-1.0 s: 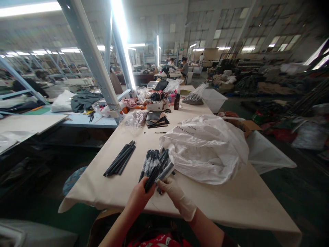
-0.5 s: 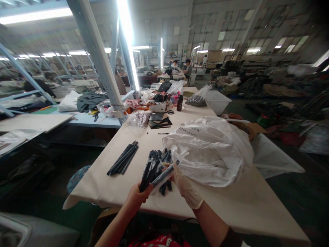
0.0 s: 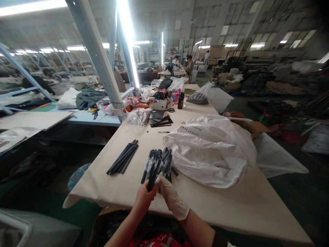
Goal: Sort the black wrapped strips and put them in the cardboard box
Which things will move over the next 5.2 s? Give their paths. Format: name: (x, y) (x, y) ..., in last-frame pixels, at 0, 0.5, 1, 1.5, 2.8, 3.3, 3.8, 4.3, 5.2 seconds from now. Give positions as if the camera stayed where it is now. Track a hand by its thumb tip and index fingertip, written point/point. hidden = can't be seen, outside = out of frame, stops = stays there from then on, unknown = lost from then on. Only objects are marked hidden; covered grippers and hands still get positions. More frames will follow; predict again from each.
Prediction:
bunch of black strips: (153, 176) (142, 167) (133, 153) (136, 146) (174, 163) (188, 162) (173, 159) (169, 162) (159, 172)
black strip in clear sleeve: (166, 169) (163, 164) (160, 158) hidden hidden hidden hidden hidden hidden
black strip in clear sleeve: hidden hidden hidden hidden hidden hidden hidden (176, 156) (173, 173)
left hand: (158, 184)/(156, 186) (148, 164)/(147, 167) (138, 152)/(136, 152) (143, 149)/(141, 150) (179, 176)/(175, 178) (197, 168)/(193, 167) (178, 165)/(176, 165) (175, 170)/(173, 171) (163, 181)/(161, 181)
right hand: (164, 173)/(157, 174) (160, 169)/(166, 172) (161, 159)/(163, 167) (199, 151)/(200, 151) (205, 157)/(204, 160) (194, 175)/(194, 181) (179, 169)/(179, 172) (177, 164)/(178, 170) (185, 158)/(184, 164)

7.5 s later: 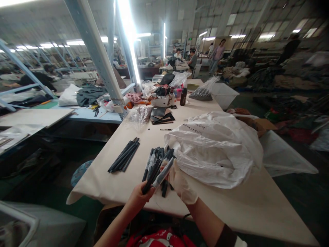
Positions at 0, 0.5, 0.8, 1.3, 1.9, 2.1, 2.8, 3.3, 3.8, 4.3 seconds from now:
bunch of black strips: (152, 177) (143, 160) (141, 157) (170, 156) (170, 167) (169, 167) (164, 186) (160, 173) (159, 169) (157, 167)
black strip in clear sleeve: hidden hidden hidden hidden hidden hidden (174, 187) (174, 172) (172, 169) (168, 168)
left hand: (158, 187)/(154, 190) (144, 165)/(144, 168) (144, 161)/(142, 165) (177, 158)/(176, 162) (179, 177)/(176, 175) (173, 178)/(170, 178) (168, 189)/(168, 197) (165, 184)/(161, 179) (163, 183)/(160, 180) (161, 176)/(158, 181)
right hand: (168, 165)/(161, 167) (188, 154)/(186, 155) (199, 155)/(201, 155) (178, 168)/(175, 170) (181, 170)/(182, 180) (181, 173)/(181, 181) (184, 169)/(184, 176) (170, 179)/(171, 187) (168, 176)/(168, 184) (172, 160)/(163, 162)

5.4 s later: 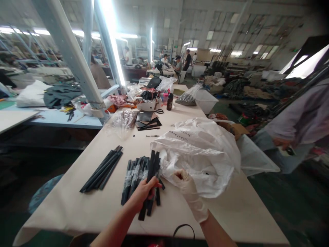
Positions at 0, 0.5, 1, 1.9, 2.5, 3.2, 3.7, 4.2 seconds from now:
bunch of black strips: (152, 177) (163, 183) (155, 160) (160, 194) (159, 192) (152, 201) (134, 229) (141, 219)
black strip in clear sleeve: hidden hidden hidden (169, 191) (167, 191) (163, 200) (153, 216) (156, 211)
left hand: (155, 176)/(157, 184) (172, 197)/(167, 199) (160, 178)/(156, 179) (162, 207)/(159, 214) (160, 203)/(158, 210) (154, 216)/(153, 224) (143, 230)/(142, 236) (144, 231)/(143, 236)
right hand: (172, 175)/(174, 178) (172, 205)/(174, 206) (155, 231)/(156, 236) (184, 175)/(183, 179) (179, 175)/(179, 182) (166, 198)/(167, 207) (163, 205)/(152, 207) (151, 213)/(143, 209)

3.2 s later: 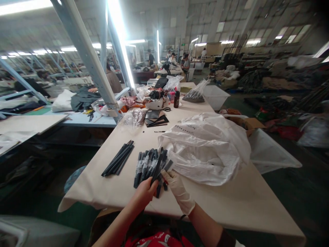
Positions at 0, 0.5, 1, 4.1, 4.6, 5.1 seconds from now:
bunch of black strips: (156, 172) (142, 188) (147, 183) hidden hidden (143, 168)
black strip in clear sleeve: (164, 172) (156, 180) (158, 177) hidden hidden hidden
left hand: (157, 182)/(157, 188) (149, 189)/(148, 194) (149, 190)/(149, 195) unknown
right hand: (166, 168)/(168, 177) (163, 171)/(155, 174) (154, 176)/(148, 176) unknown

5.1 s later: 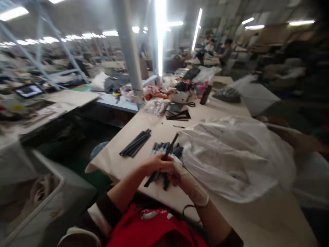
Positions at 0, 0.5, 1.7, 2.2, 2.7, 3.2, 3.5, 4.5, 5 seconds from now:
bunch of black strips: (162, 160) (178, 150) (171, 174) (167, 168) (163, 161) (174, 158) hidden hidden hidden
left hand: (176, 165)/(175, 166) (179, 152)/(178, 157) (168, 179)/(168, 190) unknown
right hand: (173, 161)/(166, 167) (191, 154)/(190, 159) (181, 162)/(181, 168) unknown

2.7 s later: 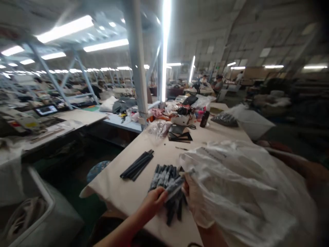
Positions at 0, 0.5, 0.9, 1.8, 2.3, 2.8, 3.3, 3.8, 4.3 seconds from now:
bunch of black strips: (173, 188) (181, 185) hidden hidden hidden hidden hidden hidden hidden
bunch of black strips: hidden hidden hidden hidden (133, 165) (148, 167) (166, 181) (172, 184) (174, 187)
black strip in clear sleeve: hidden hidden hidden hidden hidden (160, 159) (176, 180) (182, 187) (185, 191)
left hand: (167, 192)/(166, 200) (174, 192)/(173, 199) unknown
right hand: (183, 179)/(181, 182) (184, 186)/(183, 191) (188, 187)/(184, 186) unknown

